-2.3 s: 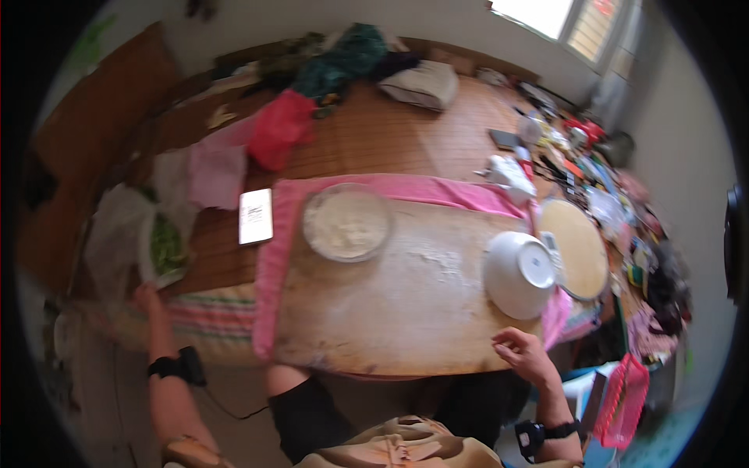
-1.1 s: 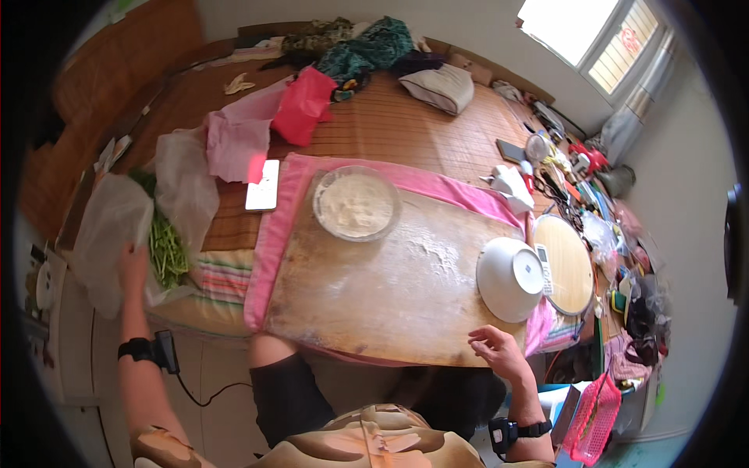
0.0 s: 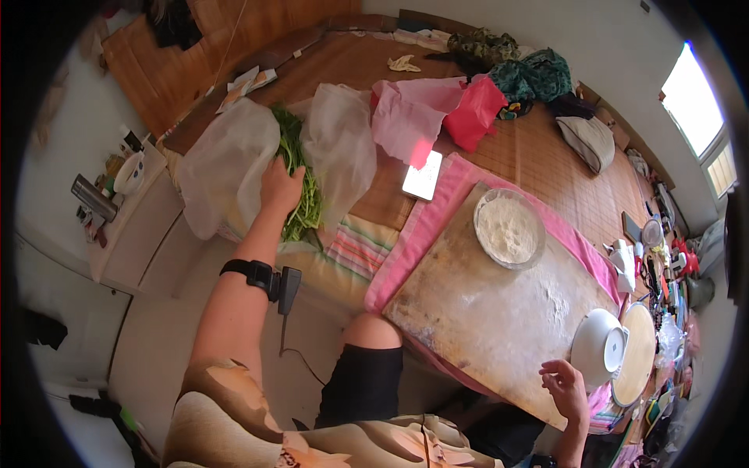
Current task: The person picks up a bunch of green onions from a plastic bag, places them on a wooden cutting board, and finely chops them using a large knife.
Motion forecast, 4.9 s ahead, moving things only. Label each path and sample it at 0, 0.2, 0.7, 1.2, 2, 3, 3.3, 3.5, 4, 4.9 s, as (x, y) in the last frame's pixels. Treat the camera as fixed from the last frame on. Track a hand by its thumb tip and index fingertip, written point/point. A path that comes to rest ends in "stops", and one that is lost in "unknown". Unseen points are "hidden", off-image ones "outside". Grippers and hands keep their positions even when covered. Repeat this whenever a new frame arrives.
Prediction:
bunch of green onions: (297, 178) (299, 174) (291, 172) (300, 169) (286, 163) (303, 147) (295, 130) (291, 113) (308, 74) (663, 324)
translucent white plastic bag: (258, 158) (324, 158) stops
left hand: (299, 164)/(277, 147) (306, 163)/(271, 165) (289, 175)/(268, 172) (320, 183)/(272, 159) (286, 165)/(286, 170) (307, 155)/(290, 146) (294, 132)/(296, 137) (285, 110)/(290, 115) (300, 68)/(322, 67) (651, 352)/(658, 300)
right hand: (545, 378)/(546, 369) (550, 390)/(551, 383) (547, 390)/(548, 383) (542, 393)/(543, 385) (545, 394)/(547, 387) (547, 392)/(546, 384) (545, 389)/(545, 384) (544, 390)/(545, 384) (545, 400)/(545, 393) (577, 424)/(577, 413)

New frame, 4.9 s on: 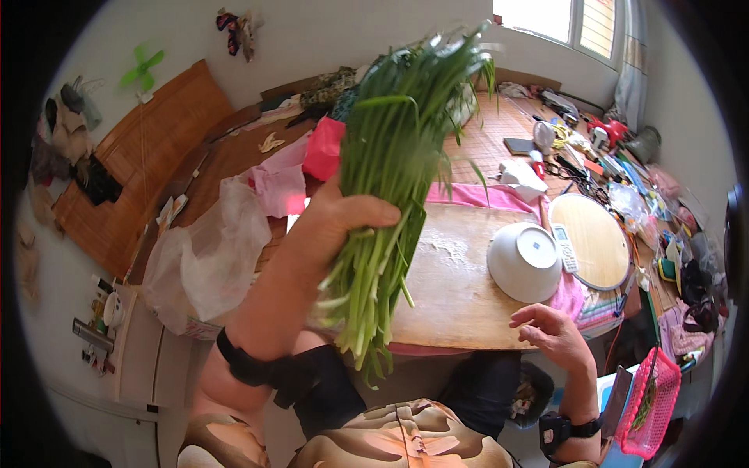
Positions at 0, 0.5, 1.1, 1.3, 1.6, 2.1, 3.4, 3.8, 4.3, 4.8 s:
bunch of green onions: (389, 187) (492, 208) (482, 230) (469, 233) (457, 209) (440, 210) (443, 214) (393, 163) (295, 149) (256, 163)
left hand: (393, 213)/(399, 176) (486, 250)/(492, 218) (447, 293)/(462, 261) (440, 293)/(457, 261) (420, 272)/(444, 249) (427, 233)/(446, 227) (429, 233)/(452, 238) (378, 178)/(404, 158) (277, 159)/(318, 125) (246, 190)/(272, 146)
right hand: (520, 330)/(516, 321) (542, 292)/(485, 261) (536, 186)/(478, 170) (537, 193)/(492, 176) (540, 217)/(493, 192) (482, 249)/(472, 240) (484, 275)/(471, 277) (471, 247)/(462, 249) (411, 237)/(406, 247) (406, 241)/(404, 244)

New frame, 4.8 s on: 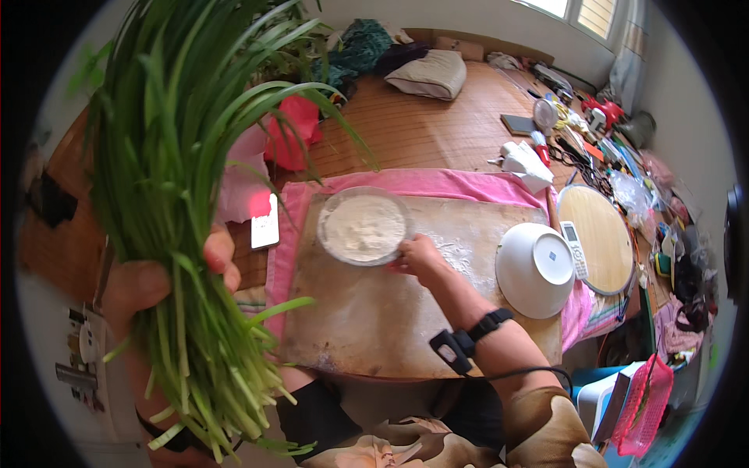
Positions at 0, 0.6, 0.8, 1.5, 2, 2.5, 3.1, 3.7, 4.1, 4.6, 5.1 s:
bunch of green onions: (170, 211) (168, 218) (187, 221) (227, 225) (220, 231) (196, 263) (276, 241) (253, 242) (265, 243) (347, 260) (347, 248)
clear bowl of flour: (364, 226) (416, 216) (446, 197) (460, 177) stops
left hand: (160, 271)/(197, 167) (160, 274)/(195, 211) (178, 272)/(211, 220) (216, 279)/(240, 237) (219, 285)/(241, 239) (215, 353)/(234, 292) (283, 309)/(292, 260) (265, 325)/(275, 268) (280, 325)/(291, 275) (342, 294)/(329, 259) (342, 290)/(320, 245)
right hand: (397, 242)/(394, 245) (448, 233)/(446, 235) (471, 215)/(466, 218) (484, 194)/(477, 201) (326, 336)/(325, 297) (402, 262)/(418, 230) (441, 274)/(448, 237) (391, 259)/(405, 225) (385, 326)/(387, 282) (468, 348)/(468, 317) (473, 334)/(474, 315)

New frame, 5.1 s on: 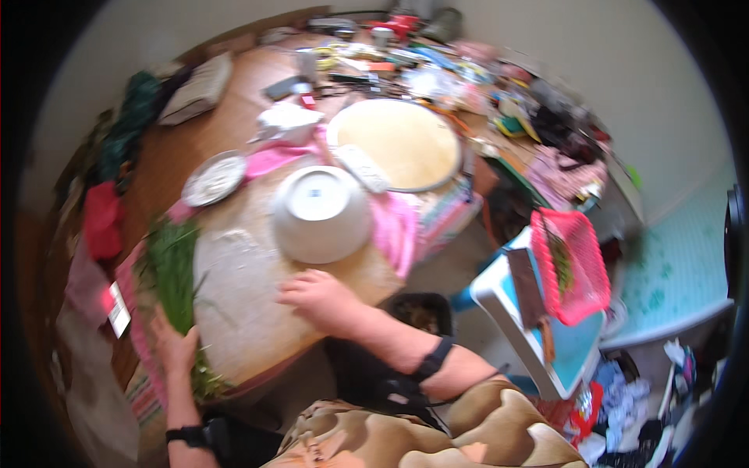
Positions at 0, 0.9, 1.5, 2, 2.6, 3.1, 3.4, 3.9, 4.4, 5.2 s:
bunch of green onions: (176, 292) (179, 290) (179, 296) (184, 295) (177, 296) (176, 298) (178, 300) (189, 300) (192, 293) (196, 301)
large cleaver with wooden handle: (527, 288) (529, 292) (477, 331) (450, 292) (477, 286) (490, 251) (454, 266) (499, 246) (248, 250) (170, 294)
left hand: (192, 329)/(156, 303) (193, 336)/(150, 308) (194, 335)/(153, 305) (197, 336)/(158, 306) (192, 337)/(154, 305) (193, 337)/(154, 305) (196, 337)/(150, 308) (197, 321)/(151, 315) (214, 335)/(176, 317) (190, 312)/(175, 311)
right hand: (295, 310)/(283, 292) (542, 337)/(553, 329) (519, 352)/(521, 340) (484, 319)/(489, 309) (510, 324)/(516, 308) (510, 301)/(519, 283) (469, 311)/(472, 308) (511, 305)/(517, 285) (336, 291)/(326, 270) (236, 306)/(230, 291)

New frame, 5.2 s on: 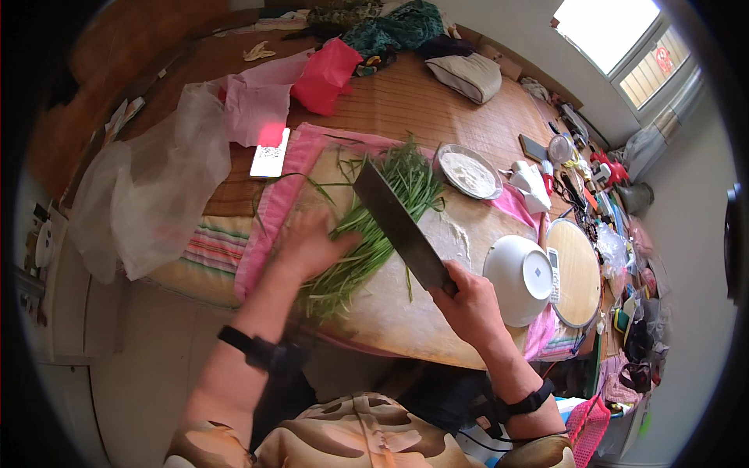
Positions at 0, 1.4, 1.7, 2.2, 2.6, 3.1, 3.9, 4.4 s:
bunch of green onions: (369, 234) (372, 224) (384, 227) (386, 220) (384, 220) (396, 233) (400, 233) (392, 233)
large cleaver with wooden handle: (401, 227) (402, 222) (399, 235) (399, 238) (400, 239) (408, 242) (392, 238) (405, 225)
left hand: (359, 239)/(331, 217) (373, 260)/(337, 202) (382, 290)/(346, 223) (362, 276)/(346, 230) (356, 266)/(344, 216) (371, 282)/(368, 239) (368, 278)/(366, 249) (375, 282)/(360, 245)
right hand: (436, 290)/(441, 274) (433, 283)/(438, 265) (436, 289)/(439, 271) (444, 287)/(453, 283) (443, 291)/(452, 286) (452, 293)/(459, 286) (432, 281)/(437, 279) (444, 275)/(449, 270)

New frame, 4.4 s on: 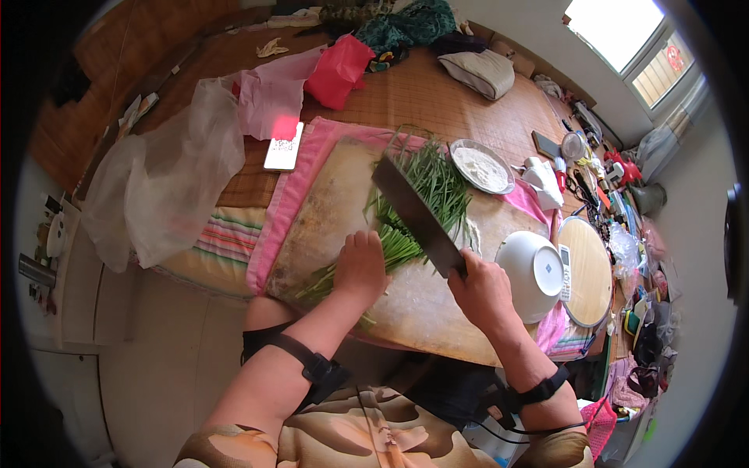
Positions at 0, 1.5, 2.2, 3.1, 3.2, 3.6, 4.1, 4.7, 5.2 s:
bunch of green onions: (404, 225) (404, 223) (404, 222) (417, 225) (407, 223) (409, 221) (412, 221) (412, 222) (418, 218)
large cleaver with wooden handle: (417, 215) (405, 240) (408, 213) (407, 221) (414, 208) (407, 242) (400, 227) (409, 242) (404, 224)
left hand: (386, 273)/(372, 236) (381, 267)/(369, 246) (384, 277)/(358, 229) (385, 277)/(375, 238) (386, 281)/(365, 228) (381, 279)/(364, 249) (378, 275)/(370, 243) (379, 279)/(368, 243) (383, 281)/(372, 238)
right hand: (455, 266)/(460, 261) (447, 290)/(452, 287) (446, 270)/(452, 265) (435, 270)/(440, 265) (443, 262)/(451, 258) (443, 292)/(450, 292) (429, 270)/(435, 268) (444, 291)/(452, 290) (430, 272)/(438, 269)

